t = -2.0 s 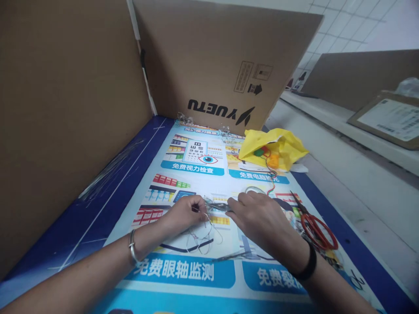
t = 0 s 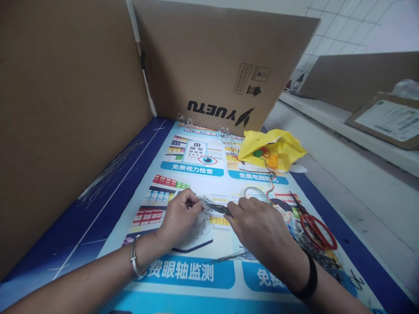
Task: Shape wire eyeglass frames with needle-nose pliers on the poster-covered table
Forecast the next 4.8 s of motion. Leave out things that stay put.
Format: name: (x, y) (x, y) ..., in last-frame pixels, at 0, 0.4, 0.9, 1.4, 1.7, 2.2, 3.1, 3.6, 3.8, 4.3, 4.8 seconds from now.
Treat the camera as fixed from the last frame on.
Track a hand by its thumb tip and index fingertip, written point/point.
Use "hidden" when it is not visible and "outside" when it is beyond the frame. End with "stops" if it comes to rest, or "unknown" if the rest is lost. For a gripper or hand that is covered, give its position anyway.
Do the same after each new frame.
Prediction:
yellow-handled needle-nose pliers: (225, 210) (226, 206) (225, 204) (224, 202) (224, 201) (224, 199) (222, 197) (221, 200) (221, 199) (217, 205) (216, 208)
bent silver wire frame: (206, 215) (206, 215) (206, 217) (208, 218) (207, 216) (209, 219) (208, 216) (210, 216) (212, 213) (210, 225) (209, 228)
left hand: (201, 204)/(198, 206) (203, 201)/(197, 204) (206, 200)/(198, 204) (206, 203)/(199, 207) (206, 201)/(199, 206) (207, 202)/(199, 205) (205, 202)/(199, 203) (206, 199)/(203, 201) (207, 197)/(208, 203) (212, 214)/(207, 218) (207, 216)/(206, 230)
right hand: (230, 215)/(234, 215) (229, 211)/(233, 211) (227, 208)/(230, 207) (229, 205)/(232, 204) (226, 204)/(229, 202) (224, 204)/(227, 200) (220, 203)/(223, 191) (219, 203)/(223, 199) (220, 204)/(223, 197) (216, 210)/(219, 200) (215, 215)/(217, 202)

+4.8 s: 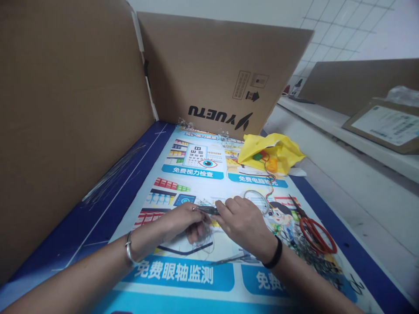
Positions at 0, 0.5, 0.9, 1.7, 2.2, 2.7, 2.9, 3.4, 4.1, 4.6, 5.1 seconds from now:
yellow-handled needle-nose pliers: (215, 211) (216, 209) (220, 205) (236, 200) (230, 211) (232, 211) (231, 211) (232, 210) (227, 207) (226, 206) (225, 204)
bent silver wire frame: (208, 230) (209, 227) (210, 221) (208, 217) (212, 226) (213, 226) (211, 227) (211, 225) (206, 218) (206, 216) (205, 213)
left hand: (207, 218)/(205, 232) (206, 209)/(208, 215) (208, 203)/(208, 214) (204, 198)/(203, 205) (211, 208)/(207, 217) (212, 210)/(212, 211) (211, 210)/(215, 215) (211, 209)/(215, 216) (204, 199)/(206, 200) (201, 197)/(205, 197) (200, 197)/(205, 196)
right hand: (214, 217)/(216, 205) (215, 214)/(219, 207) (219, 210)/(224, 206) (233, 204)/(234, 203) (228, 217)/(231, 219) (230, 217)/(231, 217) (230, 216)/(228, 215) (230, 217)/(230, 214) (224, 211)/(227, 212) (223, 209)/(225, 212) (224, 208)/(227, 207)

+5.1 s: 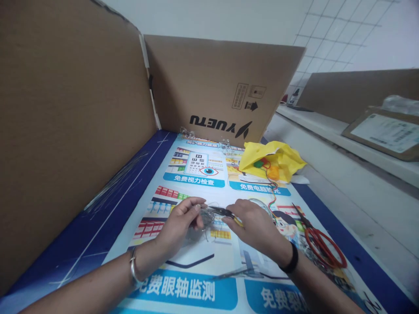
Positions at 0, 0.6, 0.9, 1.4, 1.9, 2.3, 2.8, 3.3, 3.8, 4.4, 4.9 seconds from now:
yellow-handled needle-nose pliers: (227, 213) (223, 214) (220, 215) (224, 213) (224, 213) (221, 215) (222, 219) (222, 220) (224, 219) (220, 225) (221, 225)
bent silver wire frame: (206, 222) (205, 225) (204, 227) (204, 226) (205, 227) (205, 227) (207, 230) (207, 230) (208, 229) (206, 233) (206, 233)
left hand: (201, 206)/(206, 205) (203, 207)/(203, 205) (204, 209)/(205, 209) (201, 205)/(201, 205) (201, 206)/(201, 207) (206, 208)/(204, 209) (208, 212)/(205, 210) (208, 213)/(205, 213) (210, 211)/(206, 211) (210, 218)/(206, 216) (207, 220)/(206, 221)
right hand: (225, 218)/(229, 216) (223, 216)/(227, 213) (227, 216)/(227, 215) (228, 213)/(228, 210) (229, 213)/(228, 209) (228, 213)/(226, 212) (228, 218)/(230, 221) (229, 221)/(230, 223) (230, 218)/(233, 221) (227, 222)/(230, 225) (227, 225)/(229, 224)

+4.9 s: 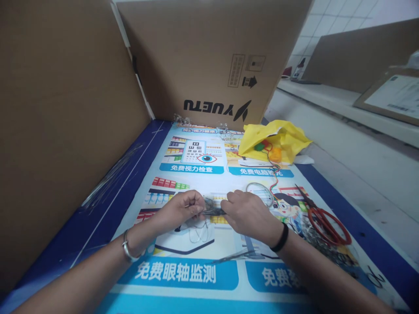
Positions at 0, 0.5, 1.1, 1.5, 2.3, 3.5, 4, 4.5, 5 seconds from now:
yellow-handled needle-nose pliers: (220, 212) (221, 209) (227, 211) (227, 204) (224, 202) (218, 211) stops
bent silver wire frame: (204, 221) (206, 219) (205, 218) (204, 219) (207, 215) stops
left hand: (204, 208)/(203, 209) (202, 209)/(205, 210) (197, 203)/(203, 206) (201, 207)/(204, 213) (200, 199)/(203, 203) (187, 200)/(195, 200) (189, 202)/(198, 202) (191, 200)/(198, 199) (192, 204)/(201, 206)
right hand: (226, 211)/(228, 210) (229, 207)/(231, 210) (224, 216)/(229, 216) (223, 211)/(228, 213) (216, 207)/(217, 211) (214, 215)/(219, 215) (215, 215)/(221, 215) (218, 212)/(222, 210) (217, 215)/(221, 211)

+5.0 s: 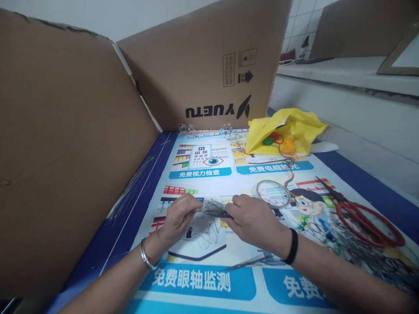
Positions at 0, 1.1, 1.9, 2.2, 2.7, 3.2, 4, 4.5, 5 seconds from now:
yellow-handled needle-nose pliers: (225, 213) (227, 217) (230, 209) (229, 214) (222, 247) stops
bent silver wire frame: (211, 218) (212, 221) (211, 218) (212, 218) (209, 200) stops
left hand: (196, 209)/(205, 210) (202, 209)/(207, 215) (196, 204)/(201, 203) (199, 206)/(205, 206) (185, 169)/(189, 171) (187, 165)/(191, 162) (202, 191)/(203, 175) (194, 180)/(192, 168) (199, 187)/(198, 188)
right hand: (225, 219)/(230, 215) (226, 225)/(230, 219) (227, 216)/(233, 214) (228, 217)/(232, 215) (225, 263)/(226, 243) (221, 218)/(217, 220) (212, 185)/(210, 171) (217, 178)/(213, 167) (214, 182)/(211, 174)

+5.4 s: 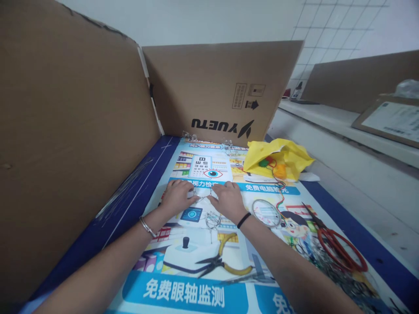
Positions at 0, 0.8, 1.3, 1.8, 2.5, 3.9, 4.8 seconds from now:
left hand: (198, 198)/(193, 193) (201, 191)/(204, 186) (203, 183)/(202, 179) (205, 182)/(207, 187) (207, 185)/(209, 187) (191, 186)/(197, 187) (196, 199)/(206, 185)
right hand: (209, 196)/(213, 191) (218, 188)/(216, 186) (218, 185)/(217, 187) (217, 186)/(216, 188) (218, 186)/(213, 187) (212, 189)/(205, 184) (216, 200)/(206, 183)

